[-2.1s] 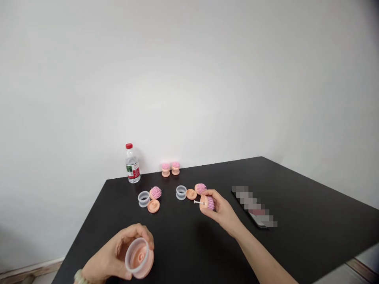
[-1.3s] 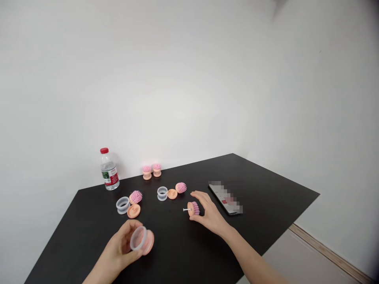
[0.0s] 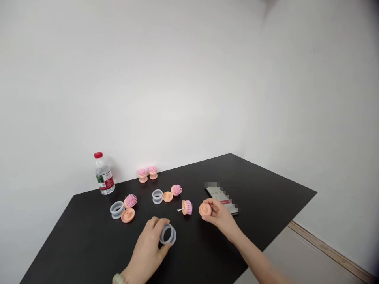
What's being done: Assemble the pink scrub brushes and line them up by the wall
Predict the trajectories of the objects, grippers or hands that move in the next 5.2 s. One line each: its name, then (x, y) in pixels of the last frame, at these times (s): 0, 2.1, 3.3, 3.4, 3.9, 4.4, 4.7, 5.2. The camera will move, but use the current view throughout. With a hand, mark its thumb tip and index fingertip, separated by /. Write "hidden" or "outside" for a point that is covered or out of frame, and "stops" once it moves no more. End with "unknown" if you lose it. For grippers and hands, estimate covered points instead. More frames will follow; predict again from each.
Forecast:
clear plastic brush body: (168, 235) hidden (175, 219) stops
peach round cap: (205, 210) (194, 213) stops
pink bristle brush head: (153, 170) (140, 208) (140, 244) (139, 243) (141, 243) (139, 257) (150, 244) (151, 232)
clear plastic brush body: (153, 174) (133, 220) (129, 253) (129, 252) (130, 253) (127, 266) outside (115, 257)
peach round cap: (153, 177) (130, 225) hidden hidden hidden hidden outside (120, 260)
left hand: (164, 243)/(170, 225) (134, 244)/(126, 224) (134, 253)/(126, 255) (132, 252)/(126, 255) (135, 251)/(128, 253) (139, 280)/(133, 261) outside (115, 279)/(122, 245)
right hand: (203, 218)/(202, 207) (142, 195)/(143, 189) (135, 266)/(132, 232) (132, 276)/(130, 231) (131, 268)/(131, 234) (129, 280)/(126, 258) (141, 264)/(143, 244) (154, 255)/(140, 228)

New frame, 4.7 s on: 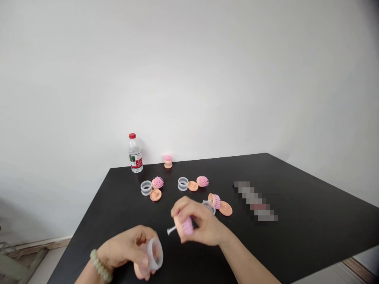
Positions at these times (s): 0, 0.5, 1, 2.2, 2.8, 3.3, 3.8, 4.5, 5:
pink bristle brush head: (184, 226) (178, 214) (169, 208) stops
clear plastic brush body: (154, 254) (149, 227) (153, 222) (154, 216) (158, 221) stops
peach round cap: (141, 268) (154, 231) (162, 226) (185, 213) (180, 217) stops
pink bristle brush head: (168, 159) (168, 159) (168, 159) (168, 159) (168, 159) (167, 158) (166, 160) (167, 219) (174, 227)
clear plastic brush body: (168, 163) (168, 163) (168, 163) (168, 163) (168, 163) (167, 163) (162, 166) (155, 226) (162, 231)
peach round cap: (168, 166) (168, 166) (168, 166) (168, 166) (168, 166) (167, 166) (161, 170) (150, 229) (156, 233)
left hand: (150, 267)/(158, 261) (153, 247)/(156, 219) (161, 236)/(158, 214) (153, 223)/(158, 206) (158, 235)/(160, 205) unknown
right hand: (177, 242)/(180, 225) (181, 235)/(169, 208) (161, 244)/(162, 217) (192, 220)/(189, 217) (188, 227)/(188, 223) (164, 159)/(166, 156) (163, 164)/(164, 158) (163, 236)/(163, 222) (174, 244)/(162, 227)

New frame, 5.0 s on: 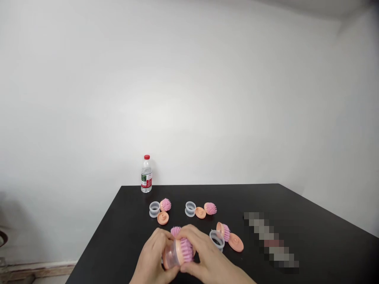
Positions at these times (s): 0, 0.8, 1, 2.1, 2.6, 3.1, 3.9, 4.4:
pink bristle brush head: (184, 251) (179, 241) (181, 242) (125, 249) (127, 238) stops
clear plastic brush body: (172, 255) (169, 248) (170, 250) (84, 259) (84, 273) (96, 261) (109, 247) hidden
peach round cap: (166, 257) (163, 253) (164, 256) (99, 258) (98, 273) (117, 259) (136, 243) (138, 245)
left hand: (177, 258)/(174, 253) (173, 250)/(170, 248) (172, 252)/(171, 249) (98, 258)/(92, 242) (89, 273)/(90, 254) unknown
right hand: (184, 269)/(173, 248) (177, 271)/(172, 229) (177, 260)/(175, 242) (125, 260)/(122, 249) (109, 280)/(115, 238) outside/(116, 273) (138, 260)/(142, 246) (142, 243)/(146, 239)

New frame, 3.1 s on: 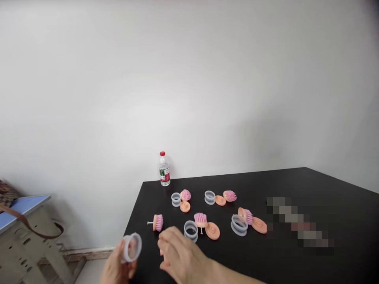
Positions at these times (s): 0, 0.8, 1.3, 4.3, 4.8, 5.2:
clear plastic brush body: (136, 240) (143, 231) hidden (143, 226) stops
peach round cap: (151, 239) (165, 228) stops
clear plastic brush body: (210, 197) (210, 197) (210, 197) (210, 197) (210, 197) (204, 191)
right hand: (161, 264)/(154, 247) (169, 241)/(170, 229) (171, 226)/(173, 223) (264, 216)/(258, 211) (209, 199)/(208, 191) (202, 195)/(203, 189)

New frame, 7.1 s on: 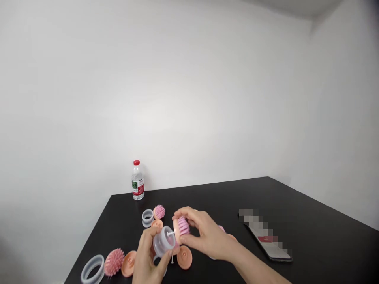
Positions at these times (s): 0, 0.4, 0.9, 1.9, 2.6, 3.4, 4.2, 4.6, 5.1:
pink bristle brush head: (181, 228) (179, 243) (182, 262) (178, 252) (182, 254) (162, 235) (151, 241) stops
clear plastic brush body: (165, 241) (166, 247) (166, 259) (165, 257) (168, 258) (161, 250) (163, 240) (166, 242) (165, 243)
peach round cap: (196, 214) (196, 214) (196, 214) (196, 214) (196, 214) (193, 216) (177, 241) (178, 243) (176, 245)
left hand: (169, 245)/(162, 230) (175, 255)/(167, 234) (174, 268)/(177, 247) (179, 275)/(174, 246) (188, 281)/(176, 252) (167, 246)/(160, 225) (162, 244)/(161, 222) (165, 247)/(165, 233) (166, 247)/(165, 232)
right hand: (183, 239)/(174, 218) (184, 255)/(170, 240) (190, 263)/(169, 259) (182, 278)/(176, 225) (183, 279)/(174, 230) (186, 218)/(186, 214) (177, 253)/(187, 253) (172, 260)/(172, 228) (169, 267)/(170, 231)

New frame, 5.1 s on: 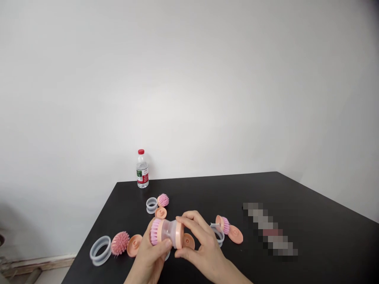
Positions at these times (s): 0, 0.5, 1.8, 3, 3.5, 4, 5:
pink bristle brush head: (156, 231) (158, 233) (162, 235) (201, 176) stops
clear plastic brush body: (169, 233) (170, 235) (176, 237) (201, 181) stops
peach round cap: (179, 235) (178, 237) (184, 239) (201, 184) (198, 182) stops
pink bristle brush head: (162, 200) (162, 200) (162, 200) (162, 200) (162, 200) (163, 198) (166, 193)
clear plastic brush body: (152, 205) (152, 205) (152, 205) (152, 205) (152, 205) (151, 198) (147, 216)
left hand: (170, 236)/(168, 221) (173, 240)/(168, 224) (181, 246)/(170, 228) unknown
right hand: (172, 255)/(174, 221) (173, 253)/(174, 221) (179, 255)/(176, 233) (199, 179)/(200, 177) (180, 189)/(179, 178) (149, 208)/(150, 199) (166, 201)/(162, 188)

